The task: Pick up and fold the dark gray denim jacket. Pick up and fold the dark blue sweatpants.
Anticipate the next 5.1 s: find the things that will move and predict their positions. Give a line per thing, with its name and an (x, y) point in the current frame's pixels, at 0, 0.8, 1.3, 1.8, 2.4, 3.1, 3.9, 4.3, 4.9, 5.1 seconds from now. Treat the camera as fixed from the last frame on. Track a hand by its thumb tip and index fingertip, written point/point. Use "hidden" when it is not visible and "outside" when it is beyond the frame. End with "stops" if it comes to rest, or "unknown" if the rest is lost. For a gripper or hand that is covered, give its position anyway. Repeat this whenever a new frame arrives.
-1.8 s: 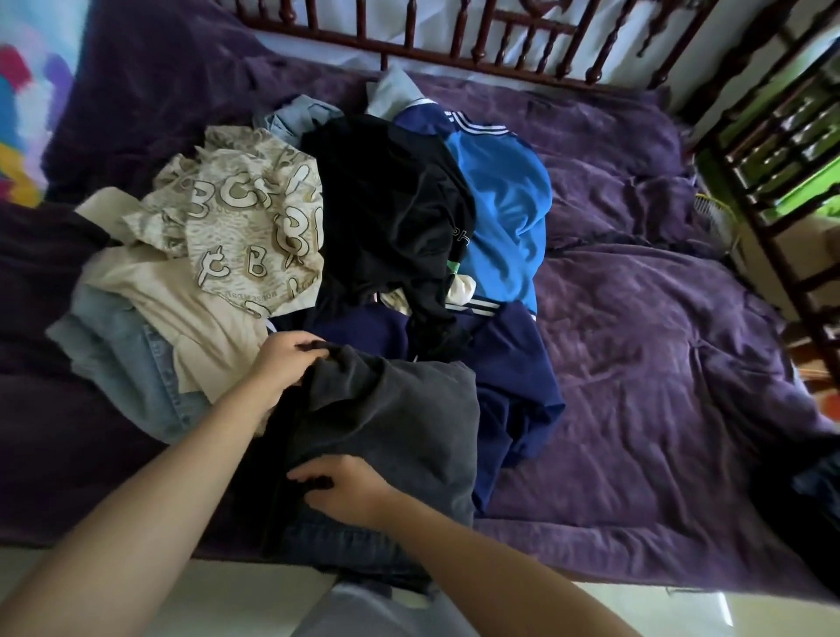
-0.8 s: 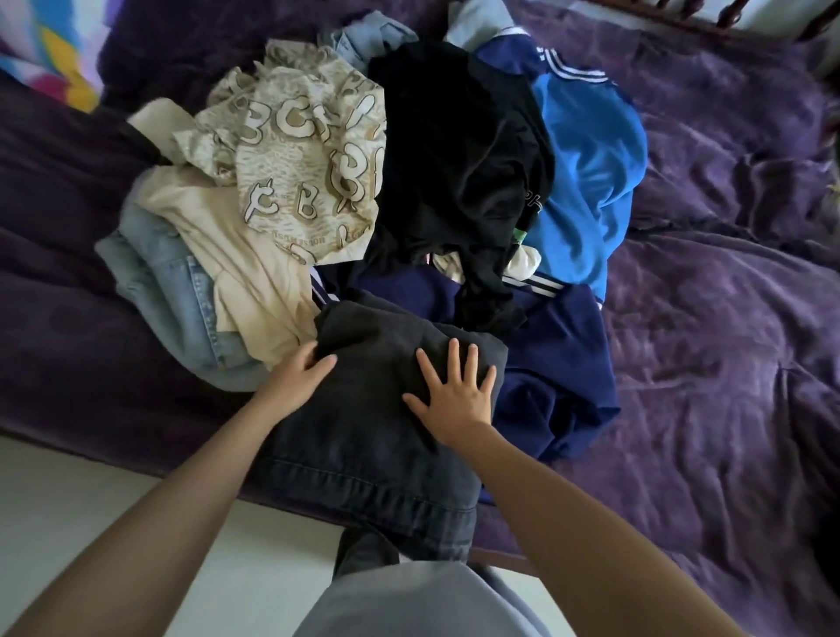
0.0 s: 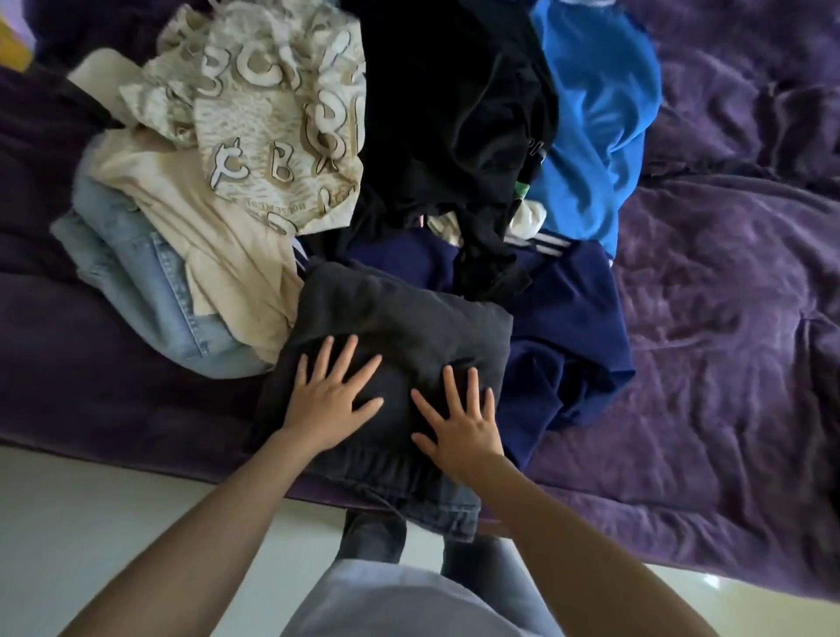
dark gray denim jacket: (391, 384) (390, 356) (417, 326) (424, 325) (420, 329) (414, 298) (762, 254) outside (817, 366) (817, 366)
left hand: (386, 401)/(381, 359) (358, 475)/(360, 418) (396, 465)/(392, 367) (401, 474)/(398, 375) (365, 421)/(384, 388) (380, 442)/(391, 337) outside outside (681, 303)/(676, 246) (576, 346)/(558, 284)
right hand: (411, 426)/(413, 380) (435, 510)/(408, 441) (472, 383)/(440, 350) (462, 383)/(445, 372) (456, 501)/(453, 389) (497, 365)/(457, 314) outside outside outside/(831, 317) (779, 314)/(754, 296)

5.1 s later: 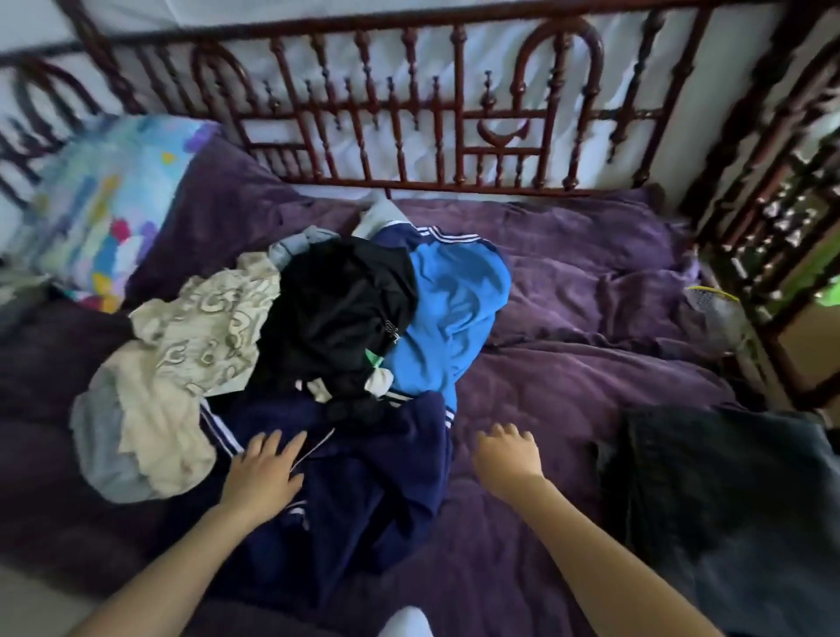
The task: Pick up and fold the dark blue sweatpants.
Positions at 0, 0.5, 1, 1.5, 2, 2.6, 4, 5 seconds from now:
dark blue sweatpants with white stripes: (335, 486) (335, 486) (335, 486) (335, 486) (324, 500) (293, 430) (269, 442) (333, 425)
left hand: (306, 467)/(303, 421) (242, 502)/(250, 463) (218, 473)/(230, 441) (240, 492)/(258, 459) (245, 500)/(248, 493) (187, 334)/(201, 330) (137, 481)/(152, 462) (335, 362)/(332, 327)
right hand: (479, 443)/(478, 431) (368, 496)/(377, 484) (308, 503)/(326, 488) (289, 495)/(302, 472) (334, 477)/(336, 458) (354, 336)/(354, 346) (242, 443)/(235, 456) (386, 365)/(417, 371)

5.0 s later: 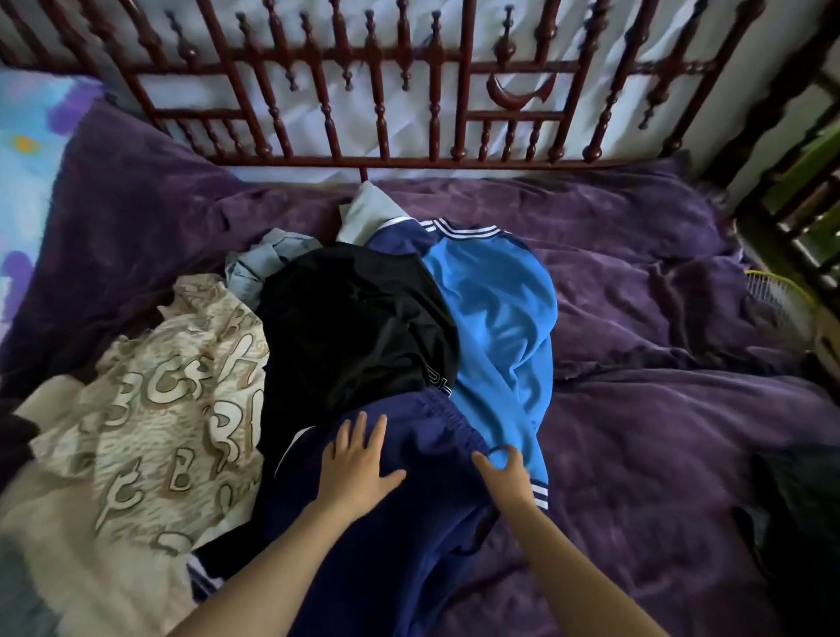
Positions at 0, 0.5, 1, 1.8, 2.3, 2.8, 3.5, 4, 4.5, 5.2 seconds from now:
dark blue sweatpants with white stripes: (387, 525) (379, 566) outside outside outside hidden hidden outside outside (318, 483)
left hand: (402, 466)/(381, 408) (412, 537)/(376, 486) (290, 597)/(221, 409) unknown
right hand: (472, 455)/(504, 447) (472, 505)/(460, 458) (421, 570)/(345, 516) outside outside unknown

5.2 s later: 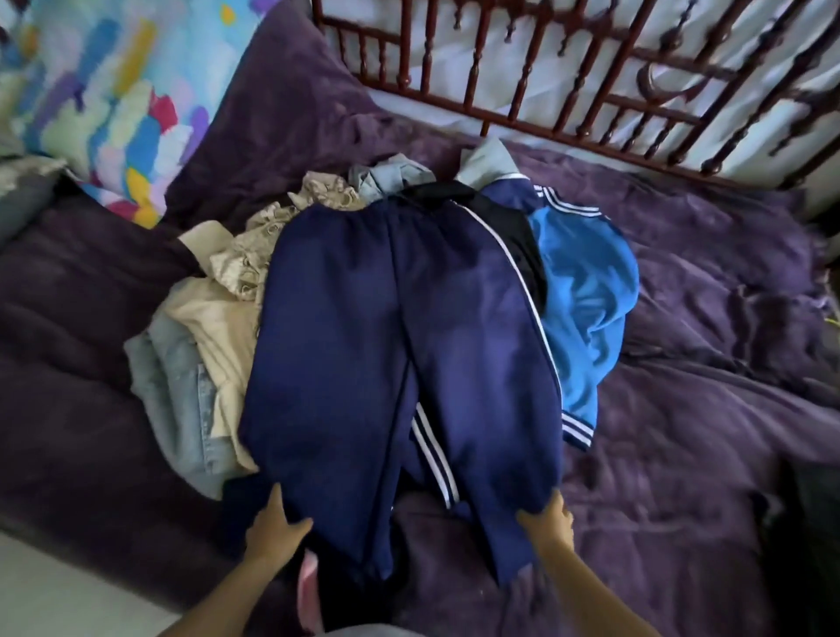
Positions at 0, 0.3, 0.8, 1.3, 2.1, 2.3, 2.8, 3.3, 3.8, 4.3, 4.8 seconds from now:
dark blue sweatpants with white stripes: (404, 368) (406, 366) (416, 377) (404, 381) (427, 421) (417, 415) (417, 409) (448, 431) (434, 405) (416, 396) (409, 378)
left hand: (311, 520)/(274, 485) (317, 512)/(318, 523) (493, 497)/(499, 490) (441, 483)/(467, 494) (482, 590)/(490, 610) (450, 620)/(452, 610) (394, 613)/(398, 606) outside (377, 630)/(376, 624) (284, 523)/(264, 503) (257, 510)/(242, 474)
right hand: (517, 514)/(552, 493) (513, 543)/(530, 540) (511, 503)/(509, 491) (511, 528)/(530, 500) outside outside outside outside outside (394, 594)/(408, 570) (372, 560)/(377, 566)

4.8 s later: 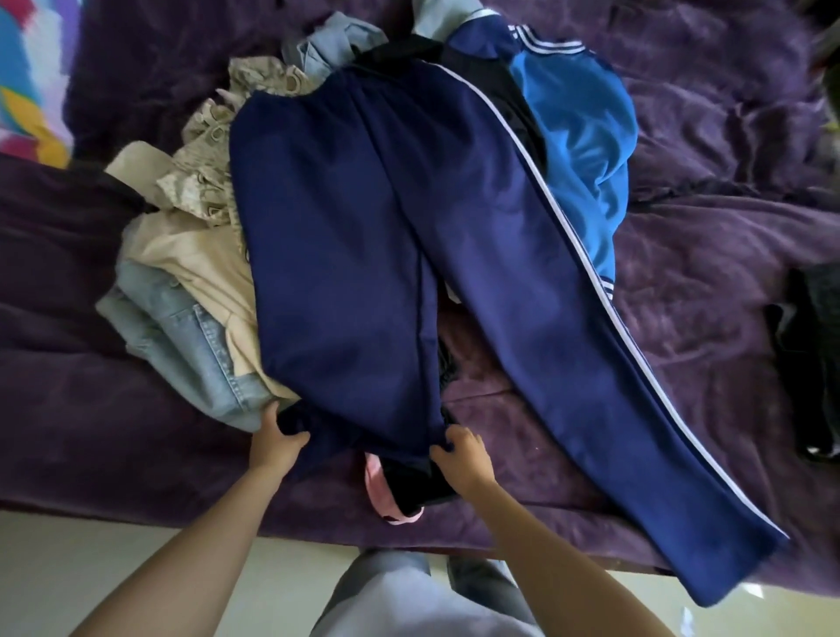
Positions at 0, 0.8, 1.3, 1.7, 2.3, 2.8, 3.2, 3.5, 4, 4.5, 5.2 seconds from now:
dark blue sweatpants with white stripes: (427, 269) (446, 331) (491, 393) (501, 413) (514, 403) (518, 314) (470, 279) (493, 282) (531, 289) (574, 279) (542, 276)
left hand: (307, 433)/(279, 405) (433, 586)/(453, 579) outside outside outside (705, 515)/(702, 522) (529, 418)/(525, 395) (512, 378)/(527, 344) (527, 356)/(528, 336) (647, 331)/(656, 335) (545, 388)/(541, 350)
right hand: (435, 446)/(442, 449) (472, 524)/(485, 491) (529, 547)/(530, 559) (555, 570)/(555, 579) (625, 575)/(616, 580) (683, 588)/(687, 586) (672, 526)/(673, 528) (656, 495)/(666, 516) (732, 527)/(744, 528) (751, 573)/(752, 561) (739, 573)/(763, 559)

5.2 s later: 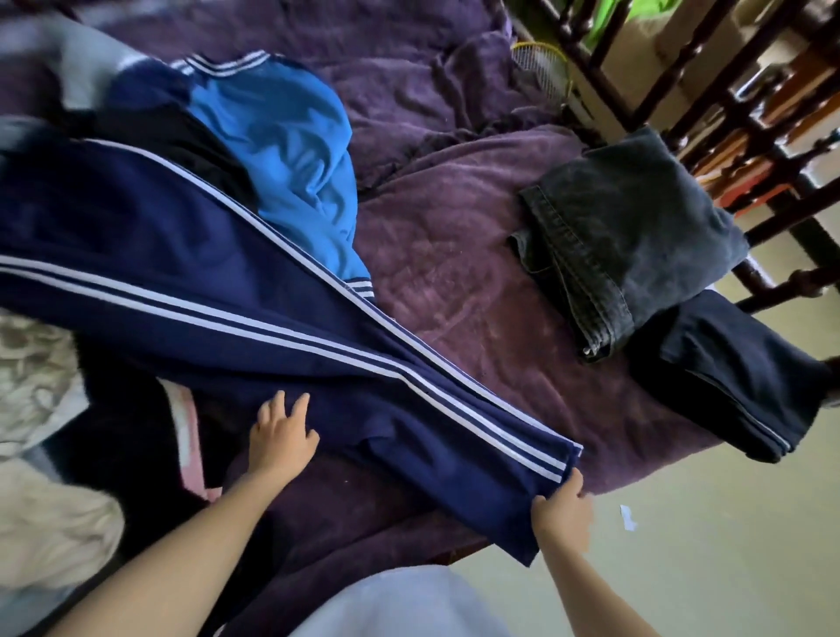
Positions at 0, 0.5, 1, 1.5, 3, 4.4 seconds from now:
dark blue sweatpants with white stripes: (249, 322) (230, 330) (150, 279) (135, 261) (204, 276) (278, 325)
left hand: (313, 425)/(301, 386) (109, 433)/(73, 400) outside outside (29, 191)/(23, 194) (276, 441)/(255, 433)
right hand: (546, 505)/(569, 476) (343, 386)/(358, 343) (144, 310)/(167, 266) (214, 266)/(221, 268) (333, 326)/(363, 299) (553, 433)/(570, 429)

